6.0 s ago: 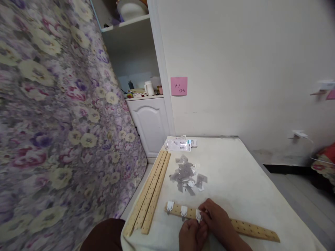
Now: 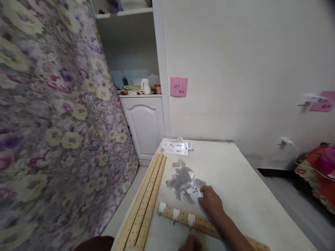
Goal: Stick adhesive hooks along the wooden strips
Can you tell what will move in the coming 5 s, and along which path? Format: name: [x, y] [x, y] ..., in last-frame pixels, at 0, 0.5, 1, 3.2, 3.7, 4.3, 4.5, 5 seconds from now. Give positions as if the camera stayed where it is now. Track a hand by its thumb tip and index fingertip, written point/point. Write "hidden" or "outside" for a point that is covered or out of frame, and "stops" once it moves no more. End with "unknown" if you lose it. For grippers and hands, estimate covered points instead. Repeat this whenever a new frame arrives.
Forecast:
white adhesive hook: [200, 194] [204, 194] [215, 222] [212, 227] stops
right hand: [203, 198]/[202, 193] [207, 196]/[204, 192] [216, 223]/[214, 217] [222, 232]/[214, 227] [221, 231]/[212, 227] [220, 231]/[212, 230] [220, 231]/[212, 230] [222, 227]/[213, 221]

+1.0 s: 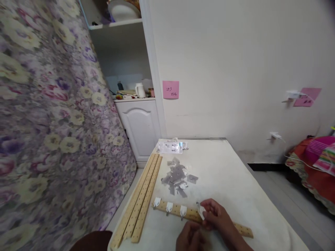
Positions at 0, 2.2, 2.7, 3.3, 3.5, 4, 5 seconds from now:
right hand: [202, 211]/[202, 207] [209, 220]/[202, 216] [208, 219]/[201, 217] [207, 219]/[200, 218] [207, 219]/[200, 219] [209, 215]/[202, 211] [205, 214]/[201, 212]

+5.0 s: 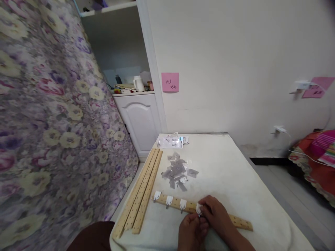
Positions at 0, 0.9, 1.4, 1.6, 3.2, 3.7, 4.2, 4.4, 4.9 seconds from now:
white adhesive hook: [183, 179] [183, 179] [183, 179] [183, 179] [182, 180] [190, 181] [205, 204] [205, 211] [202, 215]
left hand: [201, 216]/[198, 216] [201, 215]/[198, 217] [202, 221]/[197, 219] [201, 223]/[196, 219] unknown
right hand: [204, 208]/[200, 206] [201, 206]/[200, 206] [200, 206]/[200, 206] [201, 202]/[200, 204] [190, 184]/[187, 181] [197, 183]/[196, 185] [212, 206]/[213, 216] [211, 213]/[215, 223] [212, 217]/[209, 227]

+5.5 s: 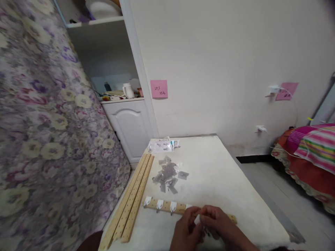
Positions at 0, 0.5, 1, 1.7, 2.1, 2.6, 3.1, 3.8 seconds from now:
white adhesive hook: [198, 220] [206, 216] [206, 212] stops
left hand: [204, 223]/[200, 212] [207, 222]/[211, 230] [206, 218]/[207, 221] [204, 216]/[205, 218] [205, 216]/[206, 217] [207, 216]/[207, 219] stops
right hand: [199, 217]/[201, 222] [207, 213]/[209, 216] [213, 205]/[208, 206] [220, 199]/[217, 200] [212, 210]/[207, 206] stops

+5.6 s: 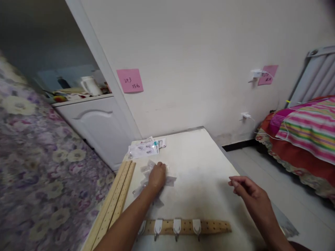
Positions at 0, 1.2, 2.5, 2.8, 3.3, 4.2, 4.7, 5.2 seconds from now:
white adhesive hook: [165, 168] [215, 212] [207, 220] [214, 225] [221, 229] stops
left hand: [163, 171]/[166, 171] [211, 221]/[221, 220] [205, 219]/[204, 218] [210, 223]/[208, 215] [231, 250]/outside [221, 233]/[227, 239] stops
right hand: [234, 183]/[231, 180] [220, 204]/[215, 209] [213, 220]/[217, 224] [212, 220]/[215, 221] [220, 222]/[222, 224] stops

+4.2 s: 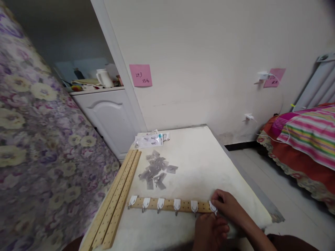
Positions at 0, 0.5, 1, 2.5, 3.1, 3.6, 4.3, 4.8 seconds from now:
left hand: [214, 211]/[219, 215] [215, 212]/[218, 216] [215, 211]/[218, 216] [214, 216]/[219, 219] [214, 225]/[215, 224] unknown
right hand: [215, 202]/[216, 204] [215, 203]/[215, 205] [215, 204]/[216, 205] [212, 204]/[213, 206] [211, 204]/[212, 206] [211, 189]/[212, 193] [198, 202]/[194, 203] [198, 205]/[196, 205]

